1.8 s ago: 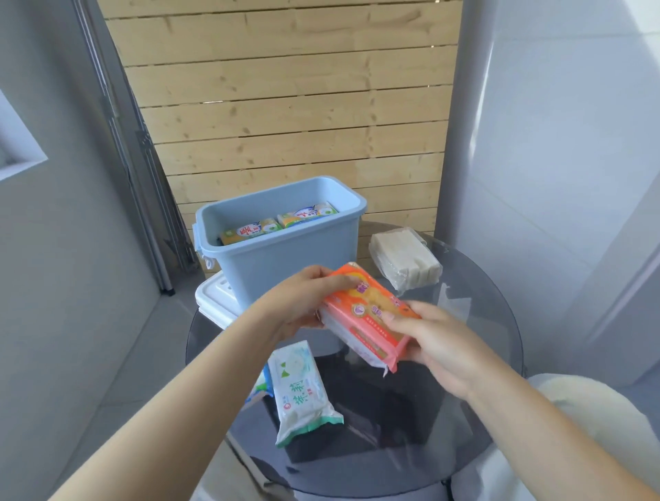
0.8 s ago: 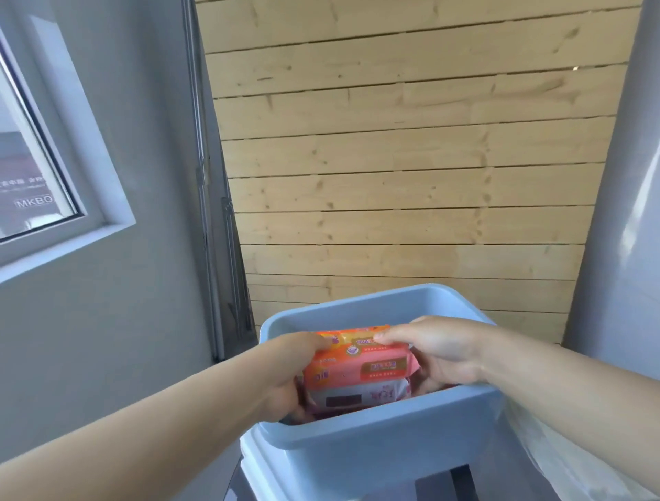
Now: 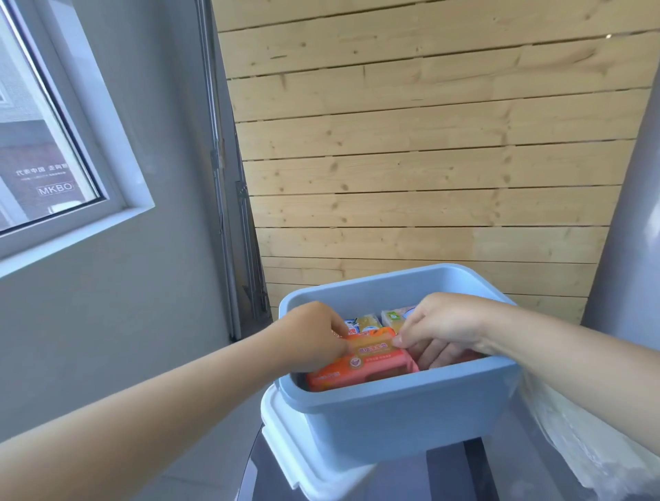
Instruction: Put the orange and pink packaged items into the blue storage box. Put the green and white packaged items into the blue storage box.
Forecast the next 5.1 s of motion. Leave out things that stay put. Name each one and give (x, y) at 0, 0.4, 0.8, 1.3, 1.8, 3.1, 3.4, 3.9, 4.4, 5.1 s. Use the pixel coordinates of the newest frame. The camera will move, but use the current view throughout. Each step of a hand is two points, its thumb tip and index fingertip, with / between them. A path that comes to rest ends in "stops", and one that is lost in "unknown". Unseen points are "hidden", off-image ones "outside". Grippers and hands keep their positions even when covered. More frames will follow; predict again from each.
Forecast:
orange and pink soap packs: (361, 359) (346, 362) stops
white and green soap pack: outside outside outside outside outside outside outside (517, 354) (440, 311) (439, 347)
blue and green soap pack: outside outside outside outside outside outside outside (507, 388) (462, 340) hidden
left hand: (354, 344)/(353, 335) (349, 354)/(344, 334) (304, 374)/(335, 377) outside outside outside outside/(463, 500) (570, 359)/(566, 367) (433, 301)/(424, 320) (447, 346)/(432, 332)
right hand: (388, 345)/(395, 357) (373, 356)/(382, 370) (405, 388)/(397, 382) outside outside outside outside (602, 333)/(532, 322) (461, 278)/(459, 283) (444, 344)/(431, 316)

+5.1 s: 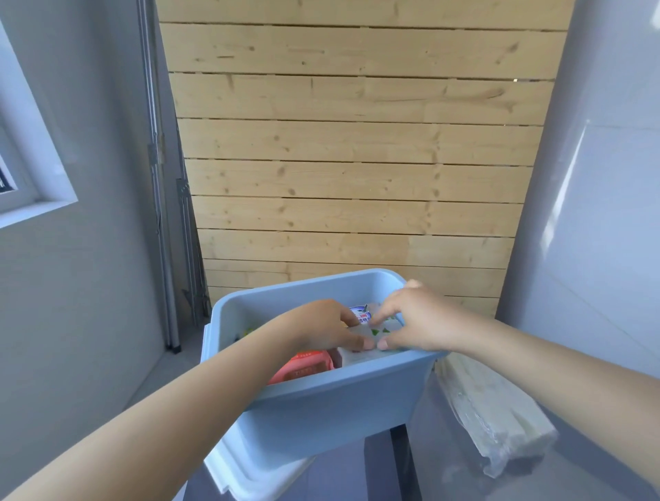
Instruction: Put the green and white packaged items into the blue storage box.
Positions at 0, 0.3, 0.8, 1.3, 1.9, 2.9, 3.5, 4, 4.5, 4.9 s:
white bars in clear plastic wrap: (495, 409) (495, 409) (495, 409) (495, 402) (548, 385) (318, 303) (310, 311) (306, 318) (306, 313) (310, 312)
left hand: (374, 342)/(364, 330) (378, 334)/(367, 329) (453, 313)/(473, 321) (483, 399)/(471, 395) (552, 381)/(516, 347) (311, 280)/(313, 290) (299, 278)/(299, 289) (306, 291)/(313, 288) (306, 296)/(285, 295) (301, 318)/(290, 290)
right hand: (372, 340)/(363, 315) (379, 345)/(369, 327) (495, 334)/(480, 325) (500, 391)/(499, 364) (559, 385)/(555, 389) (311, 301)/(314, 296) (338, 292)/(341, 276) (310, 299)/(324, 282) (308, 301)/(310, 281) (307, 326)/(312, 284)

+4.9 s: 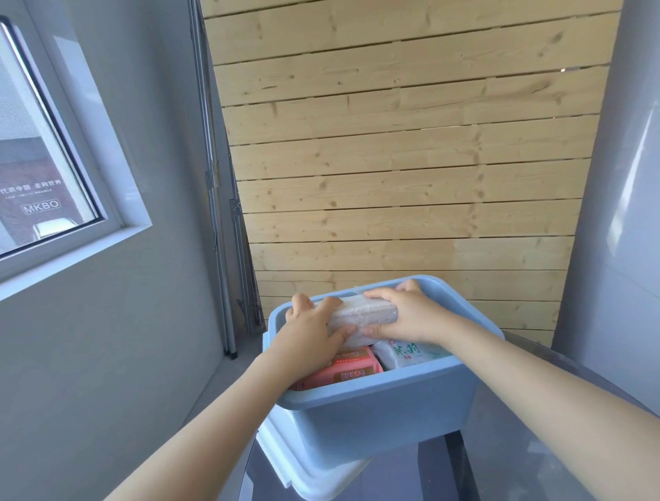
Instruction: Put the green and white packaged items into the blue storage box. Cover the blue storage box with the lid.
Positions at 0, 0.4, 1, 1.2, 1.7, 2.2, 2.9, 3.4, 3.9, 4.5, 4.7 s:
white bars in clear plastic wrap: (359, 318) (363, 318) (361, 320) (365, 320) (355, 318) (359, 322) (361, 325) (581, 449) stops
blue storage box: (379, 377) (379, 377) (379, 377) (379, 377) (379, 377) (379, 377) (379, 377) (379, 384) (449, 442) outside outside
left hand: (352, 324)/(339, 297) (344, 322)/(326, 302) (348, 325)/(325, 299) (346, 318)/(306, 292) (353, 336)/(312, 302) (328, 321)/(318, 315) (323, 317)/(311, 298) (281, 357)/(282, 314) (315, 395)/(332, 331) (436, 437)/(437, 368) (444, 440)/(426, 372)
right hand: (358, 330)/(359, 291) (367, 332)/(369, 288) (373, 332)/(372, 289) (378, 330)/(376, 290) (359, 329)/(369, 289) (372, 308)/(364, 295) (394, 311)/(385, 286) (427, 337)/(445, 299) (547, 385)/(534, 336) outside outside

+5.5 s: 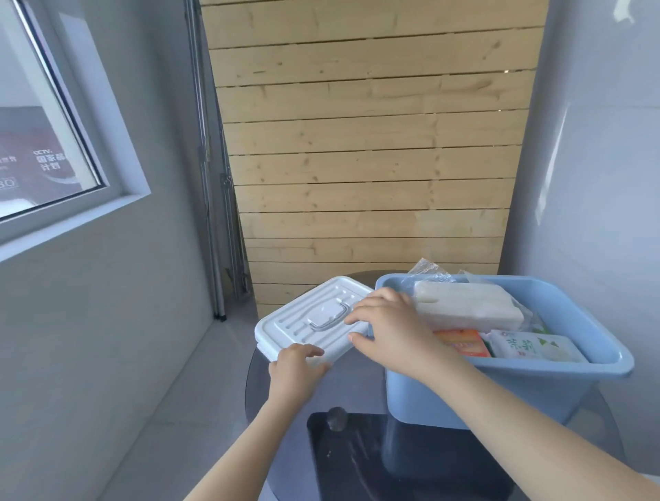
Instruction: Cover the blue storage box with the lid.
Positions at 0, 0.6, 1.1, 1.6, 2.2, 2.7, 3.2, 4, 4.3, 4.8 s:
blue storage box: (495, 356) (495, 356) (495, 356) (495, 356) (495, 356) (495, 356) (495, 356) (481, 395) stops
white box lid with handle: (320, 320) (300, 305) (262, 290) (419, 266) (486, 324) (479, 318) (476, 317) (480, 319) stops
left hand: (328, 358)/(323, 350) (281, 336)/(279, 333) (212, 325)/(211, 321) (344, 306)/(342, 295) (419, 350)/(418, 323) (409, 301)/(392, 298) (389, 294)/(362, 273) (400, 297)/(364, 307) (394, 293)/(365, 292) (388, 294)/(381, 301)
right hand: (344, 327)/(339, 313) (325, 332)/(319, 306) (269, 289)/(270, 278) (418, 294)/(429, 272) (522, 320)/(516, 296) (518, 306)/(531, 285) (554, 301)/(565, 281) (557, 302)/(581, 322) (564, 301)/(597, 322) (570, 317)/(569, 317)

